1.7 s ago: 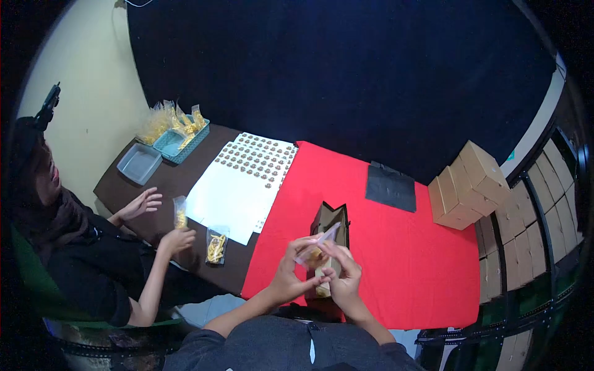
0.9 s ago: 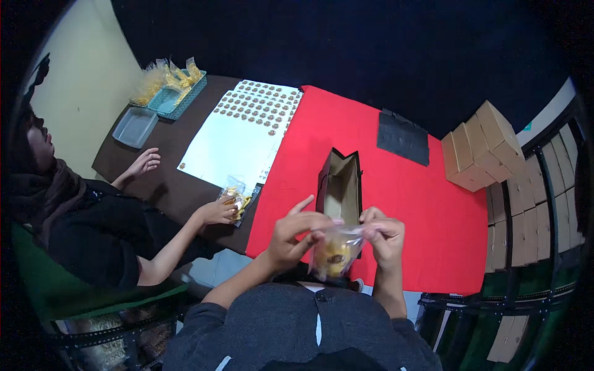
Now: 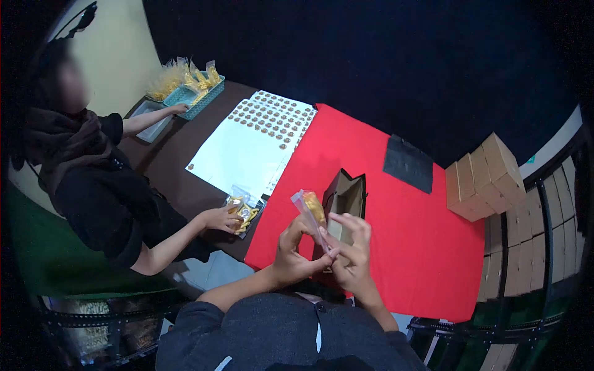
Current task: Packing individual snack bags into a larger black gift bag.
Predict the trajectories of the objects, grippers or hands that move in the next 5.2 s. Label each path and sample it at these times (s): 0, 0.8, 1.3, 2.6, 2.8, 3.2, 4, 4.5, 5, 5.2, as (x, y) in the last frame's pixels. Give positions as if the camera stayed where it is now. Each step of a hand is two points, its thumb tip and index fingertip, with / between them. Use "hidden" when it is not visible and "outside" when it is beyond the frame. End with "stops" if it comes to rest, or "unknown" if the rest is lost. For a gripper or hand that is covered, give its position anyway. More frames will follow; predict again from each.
clear zip bag of yellow snack sticks: (313, 216) (328, 233) (326, 234) (336, 255) (333, 260) (336, 255) (339, 234) (333, 238) (337, 241) (350, 255)
left hand: (336, 254)/(321, 237) (313, 226)/(300, 231) (329, 244)/(328, 220) (331, 252)/(340, 240) (326, 256)/(339, 246) (327, 245)/(341, 236) (325, 235)/(331, 219) (322, 237)/(325, 224) (333, 247)/(333, 231) (346, 272)/(348, 250)
right hand: (327, 252)/(323, 231) (345, 233)/(348, 228) (327, 252)/(332, 238) (347, 247)/(346, 241) (355, 250)/(347, 248) (359, 242)/(350, 239) (335, 238)/(357, 210) (342, 240)/(341, 220) (350, 242)/(348, 222) (381, 243)/(371, 246)

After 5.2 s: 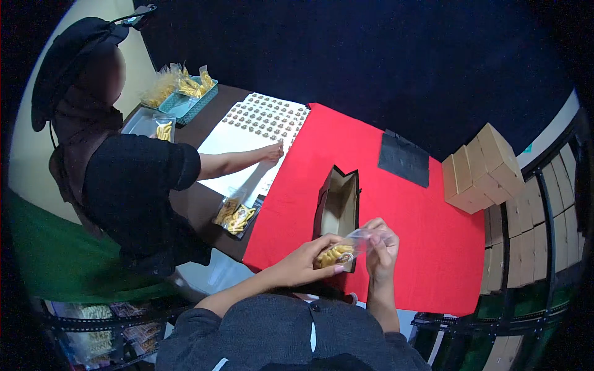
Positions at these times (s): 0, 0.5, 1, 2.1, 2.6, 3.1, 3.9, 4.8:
clear zip bag of yellow snack sticks: (344, 249) (328, 255) (344, 229) (341, 251) (356, 223) (339, 245) (350, 231) (320, 209)
left hand: (341, 267)/(343, 245) (323, 243)/(326, 243) (336, 262)/(342, 222) (324, 242)/(340, 235) (353, 263)/(356, 216) (333, 236)/(339, 231) (344, 239)/(344, 221) (343, 236)/(338, 216)
right hand: (375, 236)/(365, 240) (346, 249)/(345, 248) (353, 243)/(363, 219) (365, 240)/(355, 237) (365, 241)/(368, 226) (355, 236)/(353, 233) (349, 234)/(346, 218) (362, 228)/(356, 234)

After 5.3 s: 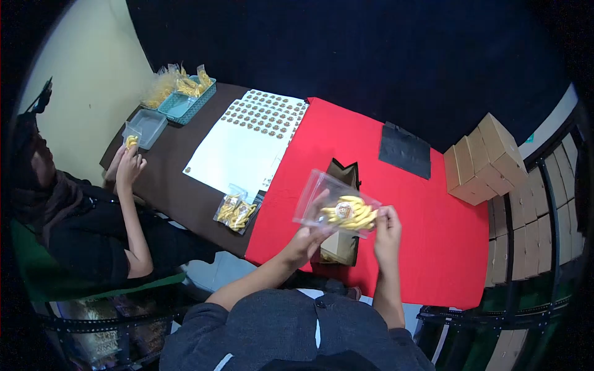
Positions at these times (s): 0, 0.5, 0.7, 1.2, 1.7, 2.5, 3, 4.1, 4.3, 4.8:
clear zip bag of yellow snack sticks: (339, 207) (420, 241) (421, 240) (355, 249) (325, 202) (336, 244) (341, 242) (330, 248) (329, 248) (330, 243)
left hand: (328, 227)/(326, 194) (299, 198)/(336, 198) (299, 197)/(337, 198) (301, 196)/(339, 197) (285, 197)/(324, 187) (343, 235)/(341, 222) (334, 230)/(342, 228) (316, 268)/(325, 258) (315, 267)/(324, 258) (329, 266)/(331, 257)
right hand: (381, 210)/(374, 219) (413, 220)/(406, 231) (397, 218)/(387, 228) (385, 220)/(384, 227) (362, 215)/(361, 223) (353, 237)/(353, 231) (359, 238)/(356, 230) (339, 243)/(338, 241) (336, 246)/(336, 241) (332, 248)/(333, 233)

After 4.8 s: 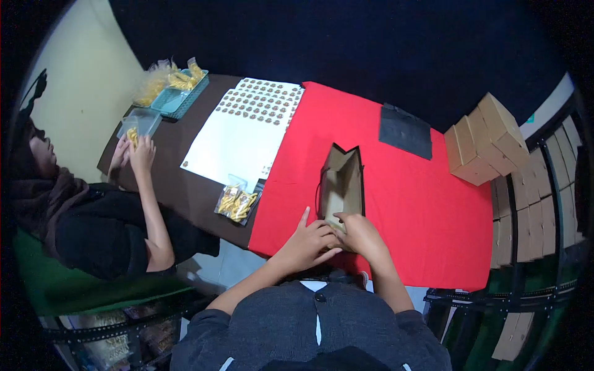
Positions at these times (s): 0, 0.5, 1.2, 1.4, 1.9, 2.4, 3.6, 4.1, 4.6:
clear zip bag of yellow snack sticks: (228, 198) (228, 198) (231, 198) (247, 203) (273, 202) (260, 218) (401, 228) (405, 200) (398, 197)
left hand: (335, 252)/(337, 243) (271, 246)/(267, 240) (233, 211)/(231, 203) (242, 221)/(241, 212) (252, 232)/(253, 220) (259, 221)/(253, 203) (391, 237)/(387, 221) (394, 207)/(389, 198) (399, 196)/(395, 180)
right hand: (337, 233)/(338, 218) (271, 238)/(260, 229) (249, 217)/(251, 210) (257, 211)/(261, 206) (272, 214)/(275, 208) (277, 232)/(270, 224) (401, 233)/(386, 227) (437, 199)/(423, 182) (403, 184)/(398, 182)

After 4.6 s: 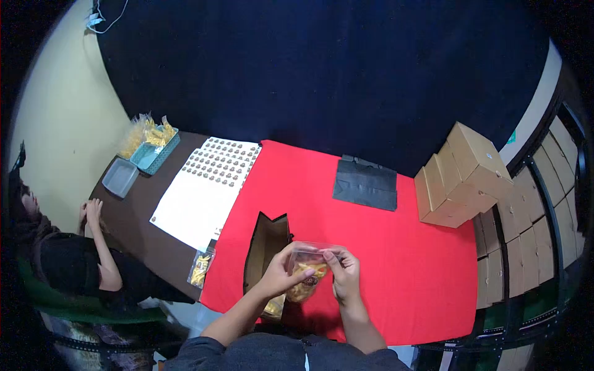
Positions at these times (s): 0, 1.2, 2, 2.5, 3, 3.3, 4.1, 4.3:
clear zip bag of yellow snack sticks: (307, 271) (312, 273) (294, 301) (312, 308) (307, 304) (334, 287) (304, 310) (320, 289)
left hand: (314, 269)/(314, 251) (314, 324)/(317, 265) (282, 295)/(302, 292) (312, 312)/(316, 296) (294, 299)/(310, 290) (308, 302)/(314, 281) (289, 291)/(302, 282) (288, 289)/(296, 269)
right hand: (326, 254)/(321, 251) (312, 292)/(321, 276) (324, 304)/(315, 297) (324, 307)/(339, 281) (334, 293)/(336, 297) (349, 295)/(350, 298) (330, 291)/(316, 285) (336, 287)/(330, 274)

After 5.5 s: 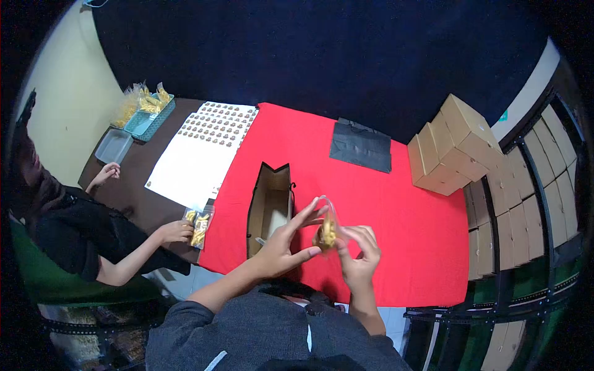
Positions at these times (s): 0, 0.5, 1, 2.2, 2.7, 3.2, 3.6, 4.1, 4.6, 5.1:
clear zip bag of yellow snack sticks: (328, 230) (322, 252) (379, 225) (307, 244) (310, 233) (303, 239) (315, 241) (294, 247) (325, 257) (320, 229)
left hand: (322, 251)/(319, 203) (323, 275)/(335, 242) (283, 225)/(292, 213) (299, 242)/(306, 236) (303, 237)/(305, 227) (294, 238)/(295, 227) (293, 244)/(290, 220) (298, 262)/(295, 237) (299, 242)/(303, 237) (322, 271)/(319, 228)
right hand: (336, 241)/(339, 232) (333, 244)/(340, 238) (412, 229)/(405, 223) (340, 238)/(337, 245) (318, 239)/(310, 228) (317, 236)/(306, 231) (334, 237)/(325, 229) (317, 258)/(332, 222) (347, 247)/(349, 244) (329, 254)/(325, 230)

